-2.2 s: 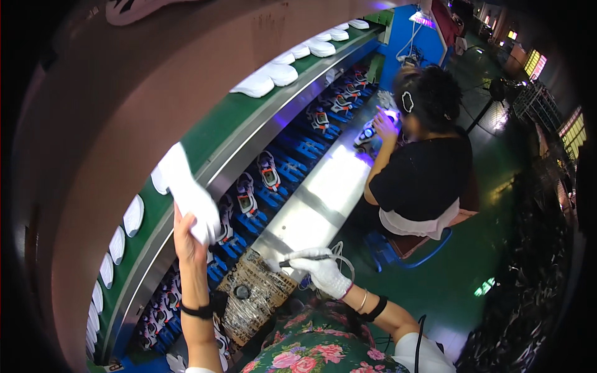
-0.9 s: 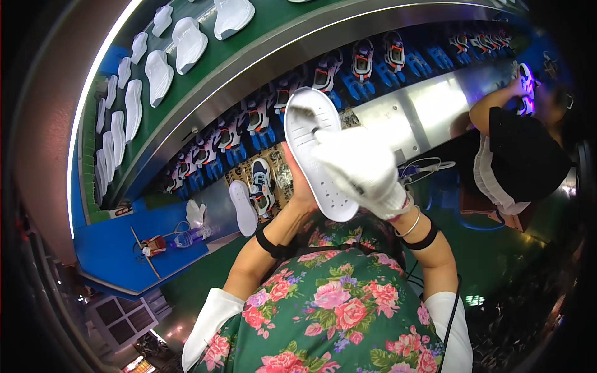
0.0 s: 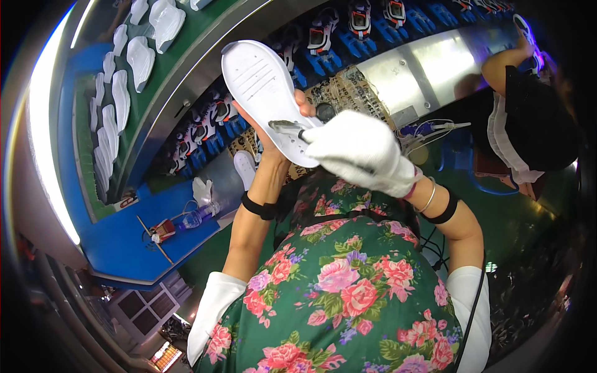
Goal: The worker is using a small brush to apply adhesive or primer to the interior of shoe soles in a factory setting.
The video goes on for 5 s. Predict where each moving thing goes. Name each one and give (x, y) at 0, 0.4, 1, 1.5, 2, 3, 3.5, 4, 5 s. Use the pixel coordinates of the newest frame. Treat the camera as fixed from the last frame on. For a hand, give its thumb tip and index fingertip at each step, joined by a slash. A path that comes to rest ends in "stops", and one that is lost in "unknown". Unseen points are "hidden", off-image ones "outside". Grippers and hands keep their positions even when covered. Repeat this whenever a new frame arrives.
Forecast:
small glue brush with black handle: (303, 134) (307, 144) (314, 181) (323, 178) (330, 147) (382, 134) (384, 131) (385, 129) (375, 127)
white shoe sole: (271, 101) (268, 93) (309, 95) (331, 114) (341, 108) (334, 116) (341, 114) stops
left hand: (230, 108)/(289, 83) (225, 96)/(292, 97) (266, 65)/(333, 79) (309, 67)/(356, 103) (334, 65)/(356, 96) (314, 114)/(337, 115) (317, 110)/(359, 110) (318, 109)/(361, 105) (310, 111)/(355, 101)
right hand: (322, 164)/(314, 155) (326, 171)/(316, 164) (336, 197)/(328, 189) (340, 195)/(336, 188) (338, 177)/(334, 171) (384, 155)/(387, 145) (387, 152)/(392, 143) (388, 152)/(395, 142) (382, 149)/(386, 139)

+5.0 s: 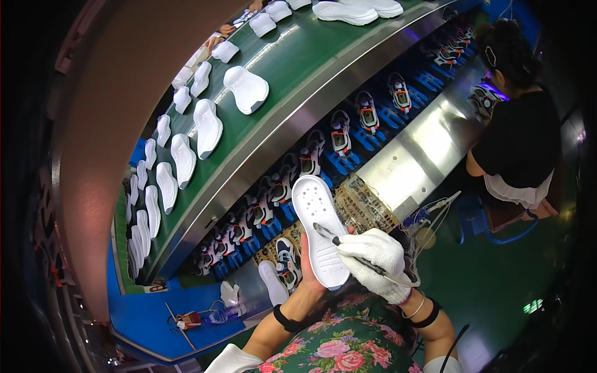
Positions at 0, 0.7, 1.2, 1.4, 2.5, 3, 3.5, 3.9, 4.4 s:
small glue brush with black handle: (338, 242) (339, 238) (338, 236) (331, 228) (336, 221) (328, 260) (338, 248) (335, 272) (338, 276)
white shoe sole: (322, 231) (322, 228) (320, 225) (324, 227) (325, 214) (317, 204) (322, 200) (331, 199) (348, 201)
left hand: (298, 233)/(334, 218) (300, 229)/(338, 214) (296, 227)/(340, 211) (300, 229)/(342, 214) (305, 214)/(345, 203) (297, 208)/(347, 199) (295, 203)/(341, 188) (301, 198)/(347, 185) (309, 199)/(362, 194)
right hand: (348, 258)/(347, 250) (350, 256)/(349, 246) (351, 251)/(350, 243) (348, 248)/(345, 238) (349, 249)/(339, 242) (346, 271)/(340, 263) (352, 270)/(343, 263) (350, 282)/(347, 277) (357, 286)/(350, 281)

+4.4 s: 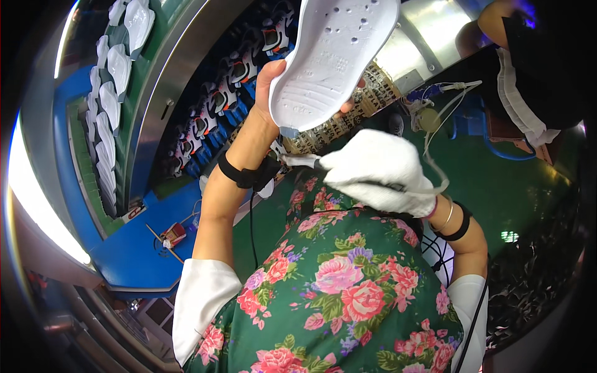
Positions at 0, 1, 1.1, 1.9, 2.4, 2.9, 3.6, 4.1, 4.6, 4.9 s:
small glue brush with black handle: (319, 163) (351, 110) (356, 100) (427, 94) (416, 84) (404, 82) (399, 73) (396, 68) (408, 70) (404, 72)
white shoe sole: (328, 58) (330, 46) (333, 51) outside outside stops
left hand: (270, 59)/(349, 52) (287, 47)/(342, 43) (291, 51)/(339, 48) (240, 19)/outside outside outside outside unknown
right hand: (346, 177)/(336, 170) (366, 124)/(363, 112) (372, 113)/(369, 101) (445, 108)/(448, 93) (427, 90)/(425, 79) (416, 86)/(413, 77) (408, 78)/(407, 70) (407, 73)/(406, 65) (418, 74)/(415, 67) (414, 76)/(411, 68)

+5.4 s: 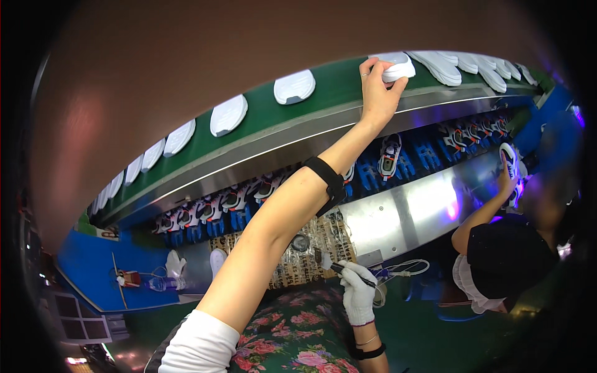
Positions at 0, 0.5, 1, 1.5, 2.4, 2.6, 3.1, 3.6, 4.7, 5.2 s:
small glue brush with black handle: (338, 269) (331, 272) (334, 258) (274, 261) (320, 271) (317, 275) (313, 273) (310, 266) (286, 278) (284, 293)
white shoe sole: (394, 65) (355, 121) (259, 263) (268, 265) (308, 284) (307, 287) (298, 274) (305, 273) (289, 258) (279, 254)
left hand: (405, 79)/(391, 66) (362, 156)/(347, 108) (266, 284)/(286, 259) (242, 245)/(292, 253) (275, 249)/(322, 276) (279, 257)/(324, 271) (265, 247)/(309, 243) (268, 256)/(320, 259) (263, 242)/(308, 248) (245, 233)/(300, 263)
right hand: (346, 272)/(346, 264) (338, 275)/(339, 267) (344, 263)/(344, 252) (284, 271)/(284, 260) (328, 284)/(332, 274) (324, 290)/(328, 278) (321, 288)/(326, 276) (307, 297)/(302, 286) (292, 307)/(284, 300) (294, 313)/(292, 306)

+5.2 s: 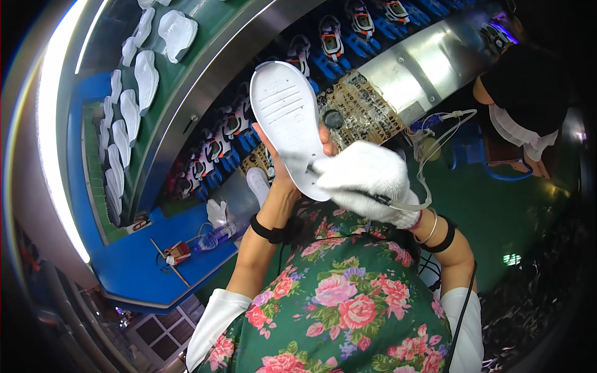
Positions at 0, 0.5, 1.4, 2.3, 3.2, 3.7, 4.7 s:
small glue brush with black handle: (312, 168) (310, 173) (322, 190) (351, 128) (355, 99) (343, 113) (342, 154)
white shoe sole: (290, 129) (286, 116) (314, 123) (332, 116) (338, 121) (328, 93) (324, 81)
left hand: (248, 129)/(320, 134) (238, 117)/(306, 101) (277, 93)/(335, 106) (303, 134)/(343, 111) (307, 122)/(350, 113) (295, 102)/(349, 85) (281, 87)/(339, 69)
right hand: (334, 191)/(327, 180) (333, 203)/(317, 195) (338, 197)/(336, 192) (365, 146)/(364, 136) (374, 131)/(369, 112) (358, 149)/(349, 132) (363, 175)/(356, 169)

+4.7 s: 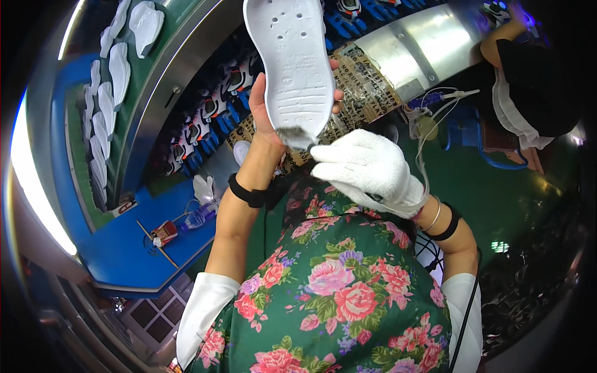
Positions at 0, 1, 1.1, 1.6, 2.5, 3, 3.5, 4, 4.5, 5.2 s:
small glue brush with black handle: (312, 148) (335, 129) (330, 132) (351, 120) (386, 104) (452, 94) (436, 95) (414, 99) (424, 94) (407, 86)
white shoe sole: (294, 65) (341, 65) (341, 64) (331, 56) (341, 44) (345, 11) outside outside stops
left hand: (246, 73)/(316, 48) (289, 55)/(350, 59) (291, 53)/(351, 59) (293, 47)/(355, 50) (305, 37)/(363, 31) (316, 2)/outside outside outside unknown
right hand: (335, 172)/(326, 167) (350, 161)/(345, 150) (350, 156)/(345, 145) (378, 119)/(373, 107) (412, 102)/(405, 91) (478, 99)/(472, 87) (451, 101)/(450, 90) (428, 103)/(427, 94) (438, 100)/(437, 92) (420, 91)/(418, 84)

